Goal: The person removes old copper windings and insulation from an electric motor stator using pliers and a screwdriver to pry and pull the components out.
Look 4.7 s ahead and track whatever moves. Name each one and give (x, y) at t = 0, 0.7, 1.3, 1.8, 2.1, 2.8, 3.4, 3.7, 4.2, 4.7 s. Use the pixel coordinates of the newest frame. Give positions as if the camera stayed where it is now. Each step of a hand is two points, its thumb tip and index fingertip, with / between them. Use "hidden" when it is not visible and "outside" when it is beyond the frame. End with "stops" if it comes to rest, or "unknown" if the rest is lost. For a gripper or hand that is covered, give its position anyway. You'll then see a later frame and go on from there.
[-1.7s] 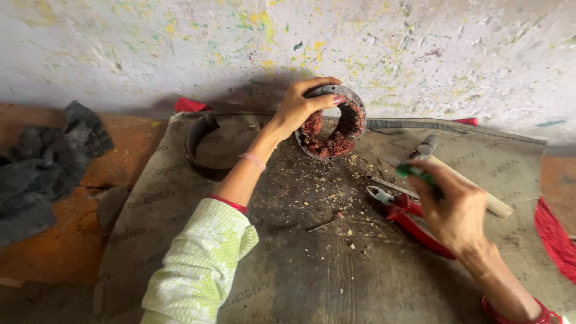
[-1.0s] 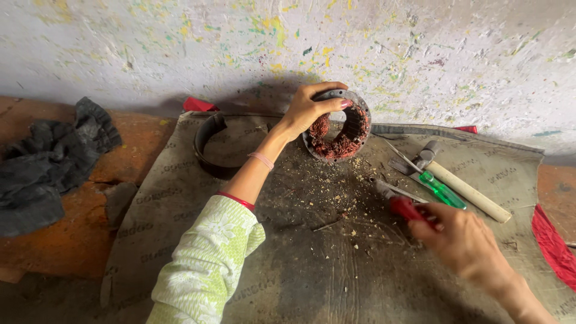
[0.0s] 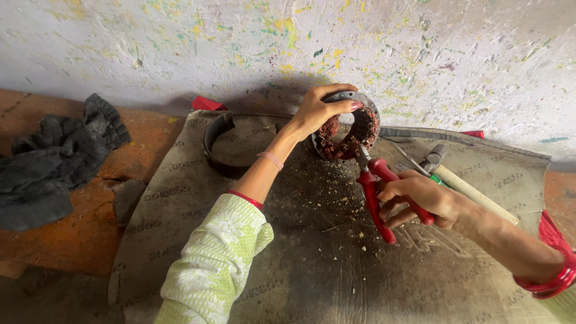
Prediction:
red-handled pliers: (383, 191) (381, 193) (397, 200) (393, 195) (392, 196) (386, 213) (399, 190) (388, 193) stops
left hand: (353, 106)/(355, 93) (352, 108)/(354, 91) (355, 109)/(357, 92) (355, 108)/(357, 92) (355, 108)/(357, 92) (356, 108)/(357, 90) (359, 162)/(360, 136) (360, 168)/(354, 154) (355, 157)/(350, 153) (352, 156)/(352, 146)
right hand: (380, 191)/(377, 191) (371, 205)/(368, 200) (386, 200)/(402, 216) (383, 191)/(387, 207) (379, 201)/(387, 209) (374, 238)/(383, 234) (379, 207)/(403, 186) (376, 169)/(380, 154) (367, 159)/(367, 147) (379, 153)/(380, 144)

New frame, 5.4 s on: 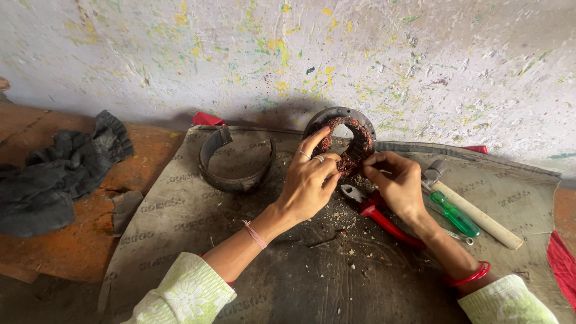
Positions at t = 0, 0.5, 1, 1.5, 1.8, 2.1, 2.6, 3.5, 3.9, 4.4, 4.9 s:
left hand: (338, 171)/(332, 170) (331, 169)/(338, 167) (334, 180)/(341, 179) (342, 168)/(334, 168) (334, 165)/(337, 155) (341, 171)/(340, 158) (339, 172)/(341, 162) (345, 176)/(347, 160) (345, 173)/(342, 170) (346, 172)/(346, 168) (341, 174)/(342, 165)
right hand: (366, 169)/(365, 160) (371, 178)/(358, 174) (368, 169)/(370, 157) (358, 168)/(366, 164) (367, 164)/(371, 155) (353, 174)/(355, 153) (349, 175)/(353, 155) (355, 173)/(356, 162) (352, 173)/(358, 155) (360, 168)/(362, 162) (373, 167)/(377, 164)

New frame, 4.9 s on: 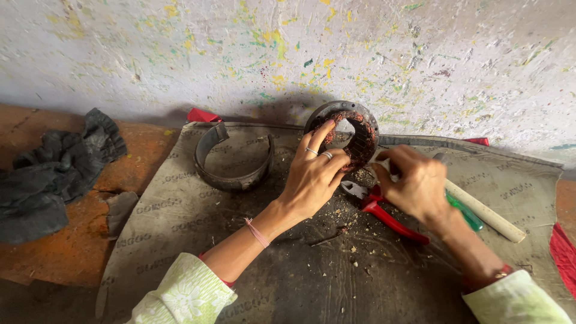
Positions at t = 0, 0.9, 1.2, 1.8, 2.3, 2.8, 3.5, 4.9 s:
motor stator with copper windings: (342, 136) (352, 133) (353, 133) (356, 136) (350, 142) (352, 144) stops
red-handled pliers: (380, 207) (413, 179) (402, 184) (391, 209) (387, 214) (382, 219) (389, 232) (371, 226)
left hand: (343, 169)/(344, 161) (330, 163)/(316, 134) (320, 139)/(311, 124) (357, 109)/(354, 114) (351, 128)/(341, 110) (355, 147)/(344, 112) (356, 148)/(353, 113) (357, 146)/(358, 117)
right hand: (377, 162)/(380, 159) (417, 194)/(412, 203) (396, 182)/(393, 195) (389, 199)/(390, 208) (377, 202)/(377, 210) (377, 207)/(367, 212) (376, 237)/(376, 232) (365, 203)/(356, 217)

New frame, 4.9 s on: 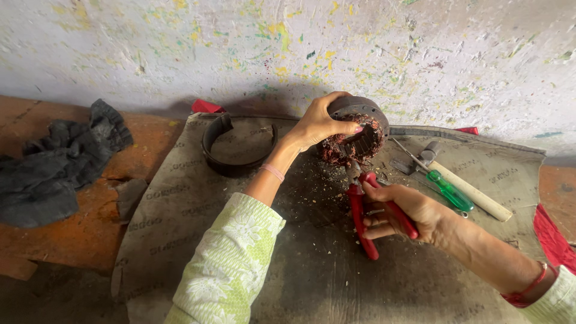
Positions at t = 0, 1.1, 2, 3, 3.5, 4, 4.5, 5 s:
red-handled pliers: (372, 205) (372, 200) (395, 216) (390, 214) stops
green-handled screwdriver: (433, 176) (433, 176) (433, 176) (435, 178) (406, 191) (390, 194) (392, 188) (401, 181)
left hand: (358, 131)/(357, 104) (354, 128)/(353, 101) (348, 122)/(346, 102) (350, 102)/(353, 84) (347, 157)/(361, 92) (341, 154)/(357, 92) stops
right hand: (366, 184)/(357, 198) (365, 185)/(359, 200) (379, 220)/(376, 224) (429, 188)/(444, 171) (402, 196)/(398, 173) (392, 202)/(386, 182) (401, 201)/(389, 181) (405, 192)/(399, 177)

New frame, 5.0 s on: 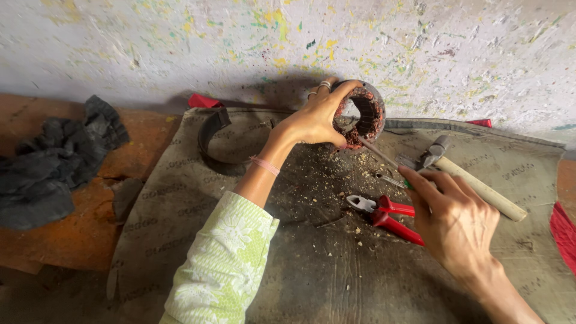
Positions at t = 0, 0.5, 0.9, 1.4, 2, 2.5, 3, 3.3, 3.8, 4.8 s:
motor stator with copper windings: (353, 115) (352, 116) (354, 115) (344, 110) (343, 111) (341, 112) (351, 118) (349, 110) (347, 110) (333, 129)
green-handled screwdriver: (406, 177) (393, 186) (394, 185) (397, 174) (386, 177) (386, 178) (411, 136) (417, 144) (413, 160) (410, 170)
left hand: (341, 147)/(358, 84) (342, 147)/(358, 84) (343, 146)/(359, 82) (333, 153)/(338, 74) (337, 150)/(339, 75) (335, 149)/(339, 73) (346, 156)/(342, 77) (351, 140)/(337, 71) (336, 131)/(344, 75) (324, 106)/(307, 110)
right hand: (411, 188)/(404, 172) (403, 197)/(388, 177) (403, 197)/(389, 176) (398, 196)/(384, 159) (399, 198)/(383, 160) (385, 194)/(373, 159) (417, 135)/(403, 132) (417, 164)/(419, 137) (411, 171)/(411, 148) (410, 184)/(405, 164)

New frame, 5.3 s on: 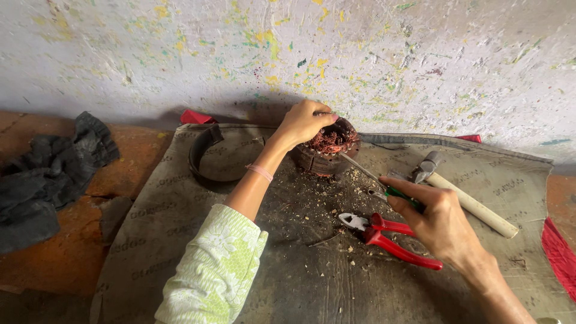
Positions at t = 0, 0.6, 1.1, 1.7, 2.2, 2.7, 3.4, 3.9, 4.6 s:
green-handled screwdriver: (389, 188) (395, 186) (401, 181) (392, 184) (394, 186) (390, 188) (378, 191) (374, 190) (374, 194)
left hand: (336, 118)/(329, 114) (334, 119)/(329, 112) (337, 111)/(318, 130) (337, 106)/(316, 125) (337, 107)/(315, 128) (330, 97)/(310, 123) (328, 98)/(309, 126) (325, 99)/(327, 121) (328, 105)/(323, 124)
right hand: (388, 202)/(384, 178) (395, 197)/(390, 173) (399, 190)/(393, 172) (405, 196)/(383, 171) (409, 211)/(386, 175) (398, 188)/(382, 172) (386, 209)/(373, 177) (380, 210)/(370, 176) (369, 207)/(373, 181)

